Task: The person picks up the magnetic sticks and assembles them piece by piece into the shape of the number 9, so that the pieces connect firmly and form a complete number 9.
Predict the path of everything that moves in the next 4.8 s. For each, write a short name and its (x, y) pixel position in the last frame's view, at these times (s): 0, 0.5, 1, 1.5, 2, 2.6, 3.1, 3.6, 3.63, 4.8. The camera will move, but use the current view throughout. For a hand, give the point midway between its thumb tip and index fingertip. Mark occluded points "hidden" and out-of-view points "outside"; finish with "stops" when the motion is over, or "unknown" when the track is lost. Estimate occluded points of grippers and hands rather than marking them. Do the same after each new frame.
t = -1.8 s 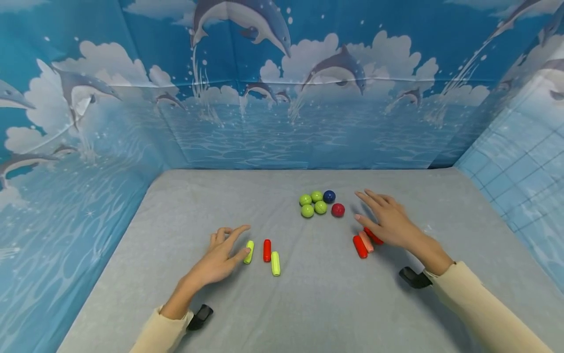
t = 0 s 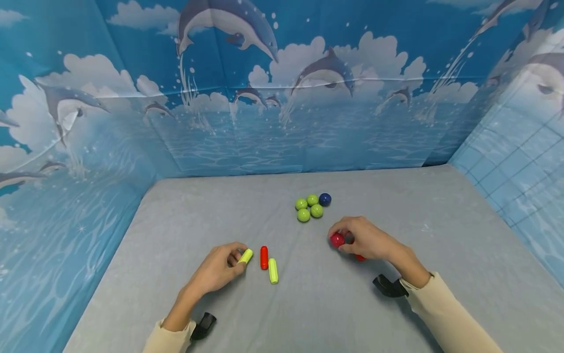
yellow-green magnetic stick: (246, 257) (264, 244) (303, 242) (316, 243) (322, 243) (322, 244) (322, 244) (319, 241) stops
left hand: (255, 258) (277, 245) (314, 245) (327, 244) (332, 244) (329, 246) (327, 241) (313, 217) (313, 216) (311, 225)

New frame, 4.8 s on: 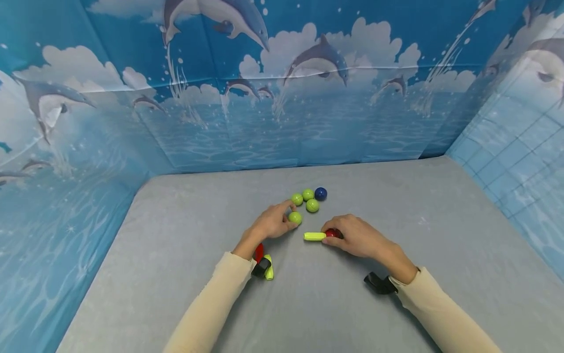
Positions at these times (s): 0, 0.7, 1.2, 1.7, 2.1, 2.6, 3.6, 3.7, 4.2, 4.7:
green magnetic ball: (295, 218) (288, 228) (293, 233) stops
red magnetic stick: (259, 253) (259, 253) (259, 253) (259, 253) (259, 253) (259, 253) (253, 255) (254, 255) (264, 243) (283, 245)
left hand: (306, 220) (299, 229) (303, 233) (304, 236) (303, 237) (281, 235) (268, 250) (268, 250) (274, 241) (288, 243)

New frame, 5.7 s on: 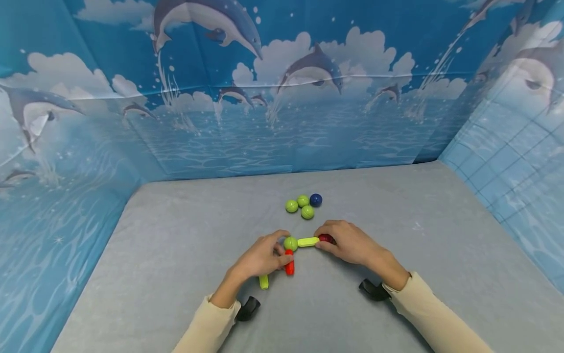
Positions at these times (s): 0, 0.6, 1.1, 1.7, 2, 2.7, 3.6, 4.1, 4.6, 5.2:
green magnetic ball: (308, 212) (308, 212) (308, 212) (308, 212) (309, 214) (313, 219) (306, 263) (299, 272) (294, 274) (294, 276)
right hand: (323, 243) (323, 242) (321, 222) (316, 213) (316, 215) (317, 219) (311, 267) (306, 277) (306, 276) (335, 250)

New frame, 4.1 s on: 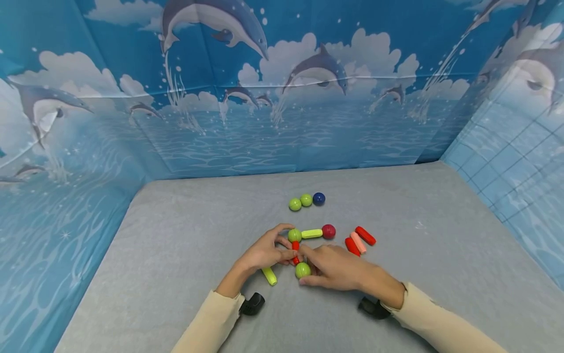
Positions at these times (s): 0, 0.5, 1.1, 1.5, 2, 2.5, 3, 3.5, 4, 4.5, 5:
red magnetic stick: (366, 235) (366, 235) (366, 235) (366, 235) (365, 235) (363, 234) (360, 230) (347, 232) (336, 244) (324, 261) (321, 267)
left hand: (305, 240) (306, 240) (311, 254) (312, 265) (312, 271) stops
right hand: (311, 275) (311, 275) (339, 248) (354, 237) (368, 237) (368, 234) (364, 230) (352, 232) (341, 245) (330, 261) (326, 268)

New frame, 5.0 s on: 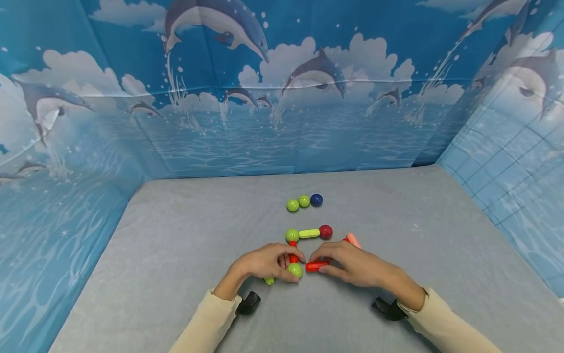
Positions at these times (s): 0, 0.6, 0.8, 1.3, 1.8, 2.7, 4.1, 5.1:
dark blue magnetic ball: (316, 200) (316, 200) (316, 200) (316, 200) (316, 200) (316, 200) (332, 218) (332, 259)
right hand: (322, 267) (321, 269) (321, 269) (322, 266) (322, 267) (328, 200) (336, 219) (336, 261)

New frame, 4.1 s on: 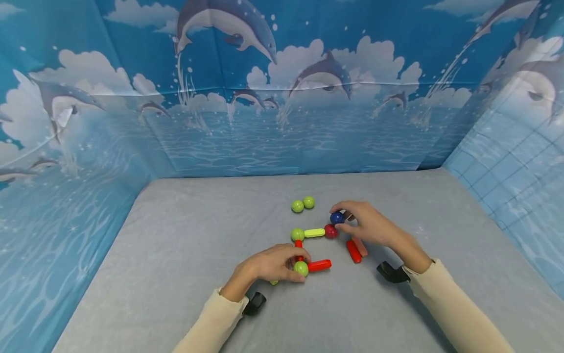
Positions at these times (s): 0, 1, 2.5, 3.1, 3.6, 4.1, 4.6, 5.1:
yellow-green magnetic stick: (315, 233) (315, 233) (315, 233) (315, 233) (315, 233) (307, 225) stops
red magnetic ball: (331, 231) (331, 231) (331, 231) (331, 231) (331, 231) (322, 222) stops
red magnetic stick: (299, 249) (299, 249) (299, 249) (299, 249) (299, 249) (291, 239) stops
green magnetic ball: (301, 269) (300, 267) (300, 266) (299, 263) (297, 261) stops
red magnetic stick: (320, 266) (320, 266) (320, 266) (320, 266) (320, 266) (313, 257) stops
dark blue magnetic ball: (337, 219) (337, 259) (335, 259) (335, 259) (335, 259) (331, 254) stops
pink magnetic stick: (360, 246) hidden (358, 244) (338, 234) (330, 237) stops
left hand: (316, 273) (317, 271) (315, 271) (314, 269) (312, 267) (310, 263) (309, 260) (310, 256)
right hand: (341, 220) (341, 262) (362, 244) (346, 231) (338, 233) (336, 228) (344, 231) (356, 252)

